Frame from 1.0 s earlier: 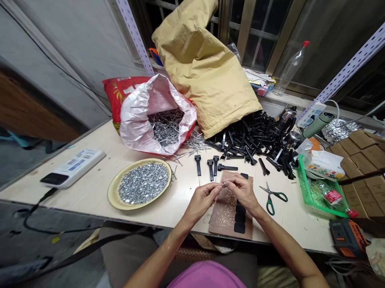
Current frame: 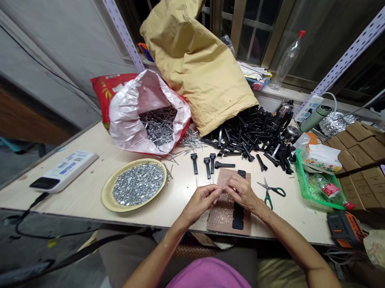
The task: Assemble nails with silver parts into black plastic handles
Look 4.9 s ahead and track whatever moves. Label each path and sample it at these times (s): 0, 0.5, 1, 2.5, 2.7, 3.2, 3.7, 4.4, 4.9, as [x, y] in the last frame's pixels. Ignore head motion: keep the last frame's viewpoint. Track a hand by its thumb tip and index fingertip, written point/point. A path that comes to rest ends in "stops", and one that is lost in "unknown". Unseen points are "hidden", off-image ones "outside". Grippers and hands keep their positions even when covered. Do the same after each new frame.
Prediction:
black plastic handle with nail: [196, 220] [198, 218] [194, 220] hidden [217, 206] [247, 211] [255, 182] [251, 201] [250, 260]
left hand: [224, 189]/[225, 195] [222, 188]/[221, 195] [222, 190]/[221, 198] [227, 189]/[226, 198] [225, 182]/[228, 185] [237, 185]/[239, 184] [227, 198]/[227, 185] [224, 196]/[227, 185] [222, 196]/[226, 184]
right hand: [223, 188]/[224, 193] [223, 185]/[219, 188] [223, 189]/[222, 193] [229, 181]/[228, 193] [228, 186]/[223, 190] [240, 193]/[238, 197] [252, 185]/[251, 189] [250, 201]/[250, 205] [242, 253]/[243, 259]

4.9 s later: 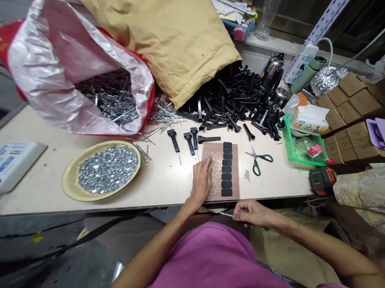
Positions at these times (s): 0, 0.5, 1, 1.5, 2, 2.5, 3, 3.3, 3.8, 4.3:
black plastic handle with nail: [239, 218] [226, 214] hidden hidden hidden hidden hidden hidden hidden hidden
black plastic handle with nail: [174, 140] [174, 140] [174, 140] [165, 138] [149, 152] [160, 151] [200, 156] [213, 156] [218, 161] [225, 161]
left hand: [209, 169]/[212, 157] [208, 168]/[213, 157] [163, 163]/[166, 159] [111, 161]/[121, 160] [103, 153]/[112, 155] [109, 149]/[123, 148] [159, 151]/[164, 151] [176, 151]/[179, 152] [185, 153]/[190, 156] [190, 156]/[191, 165]
right hand: [232, 214]/[234, 218] [220, 198]/[220, 206] [185, 161]/[179, 162] [150, 144]/[143, 146] [128, 154]/[115, 153] [141, 153]/[123, 151] [174, 153]/[177, 156] [185, 154]/[188, 157] [194, 154]/[195, 159] [198, 159]/[200, 160]

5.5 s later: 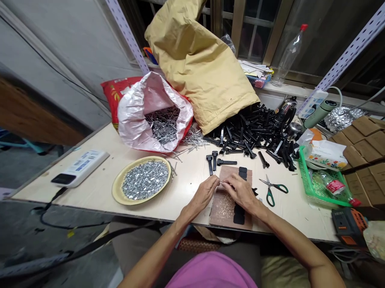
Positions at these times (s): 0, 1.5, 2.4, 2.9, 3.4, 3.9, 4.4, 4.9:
black plastic handle with nail: [242, 189] [267, 176] [256, 167] [258, 169] [265, 169] [259, 183] [257, 186] [251, 186]
green-handled scissors: [271, 187] [271, 187] [269, 167] [267, 177] stops
left hand: [218, 179]/[219, 186] [238, 165]/[239, 171] [234, 164]/[238, 163] [236, 171]/[244, 171] [237, 170]/[244, 172] [249, 176]/[244, 184] [237, 174]/[236, 177] [240, 175]/[238, 177]
right hand: [225, 182]/[222, 184] [261, 172]/[256, 170] [242, 167]/[240, 169] [244, 164]/[243, 167] [251, 160]/[251, 161] [247, 180]/[248, 182] [247, 178]/[242, 179] [243, 179]/[237, 178]

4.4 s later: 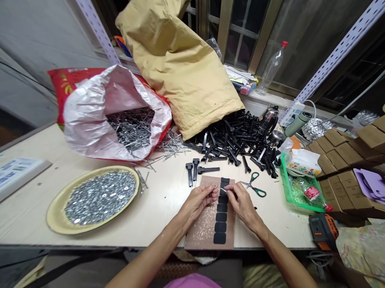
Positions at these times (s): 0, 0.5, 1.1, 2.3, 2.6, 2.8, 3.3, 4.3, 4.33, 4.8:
black plastic handle with nail: [239, 198] [233, 197] [231, 198] [243, 203] [245, 204] [243, 208] [244, 204] [238, 206] [238, 205] [233, 206]
left hand: [218, 185]/[217, 188] [222, 185]/[220, 188] [222, 185]/[220, 191] [219, 189]/[212, 201] [221, 192]/[211, 203] [221, 194]/[213, 204] [221, 192]/[211, 203] stops
right hand: [229, 189]/[224, 190] [225, 190]/[218, 189] [224, 193]/[220, 194] [222, 197]/[218, 200] [223, 199]/[220, 203] [222, 200]/[221, 203] [222, 200]/[220, 204] [219, 201]/[217, 201] stops

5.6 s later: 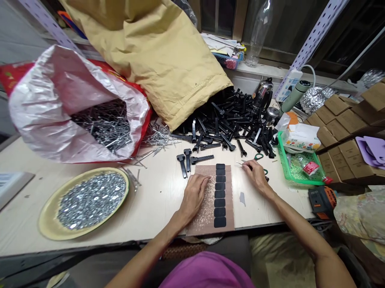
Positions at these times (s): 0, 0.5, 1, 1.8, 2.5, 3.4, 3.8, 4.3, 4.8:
black plastic handle with nail: [253, 170] [243, 176] [242, 199] [246, 276] hidden hidden hidden hidden hidden
left hand: [206, 179]/[211, 179] [207, 183]/[209, 170] [204, 183]/[209, 171] [201, 182]/[208, 171] [197, 185]/[207, 169] [197, 186]/[206, 168] [193, 173]/[199, 166] [179, 177]/[183, 182] [149, 180]/[157, 180]
right hand: [242, 166]/[240, 168] [226, 182]/[224, 186] [223, 185]/[222, 190] [211, 268]/[218, 272] [221, 165]/[221, 170] [210, 152]/[209, 154] [206, 153]/[205, 155] [182, 175]/[180, 180] [174, 175]/[178, 178]

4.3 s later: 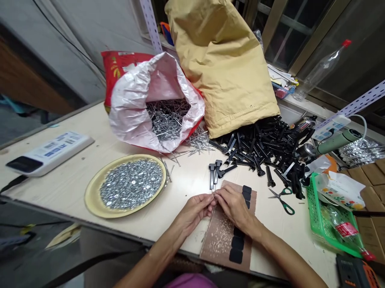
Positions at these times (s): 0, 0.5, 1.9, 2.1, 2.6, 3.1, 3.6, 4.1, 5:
black plastic handle with nail: [212, 175] [210, 180] [241, 194] [244, 200] [251, 208] [249, 209] [247, 211] [251, 208] [246, 212]
left hand: [217, 197]/[215, 201] [190, 190]/[191, 189] [203, 190]/[204, 195] [209, 194]/[210, 201] [219, 196]/[217, 204] [219, 194]/[215, 205] [220, 199]/[217, 207] [228, 197]/[217, 207] [226, 197]/[219, 206]
right hand: [216, 193]/[210, 195] [204, 187]/[205, 190] [217, 192]/[216, 193] [223, 197]/[220, 198] [229, 201]/[231, 204] [229, 200]/[228, 203] [227, 203]/[226, 205] [234, 202]/[231, 207] [228, 204]/[229, 205]

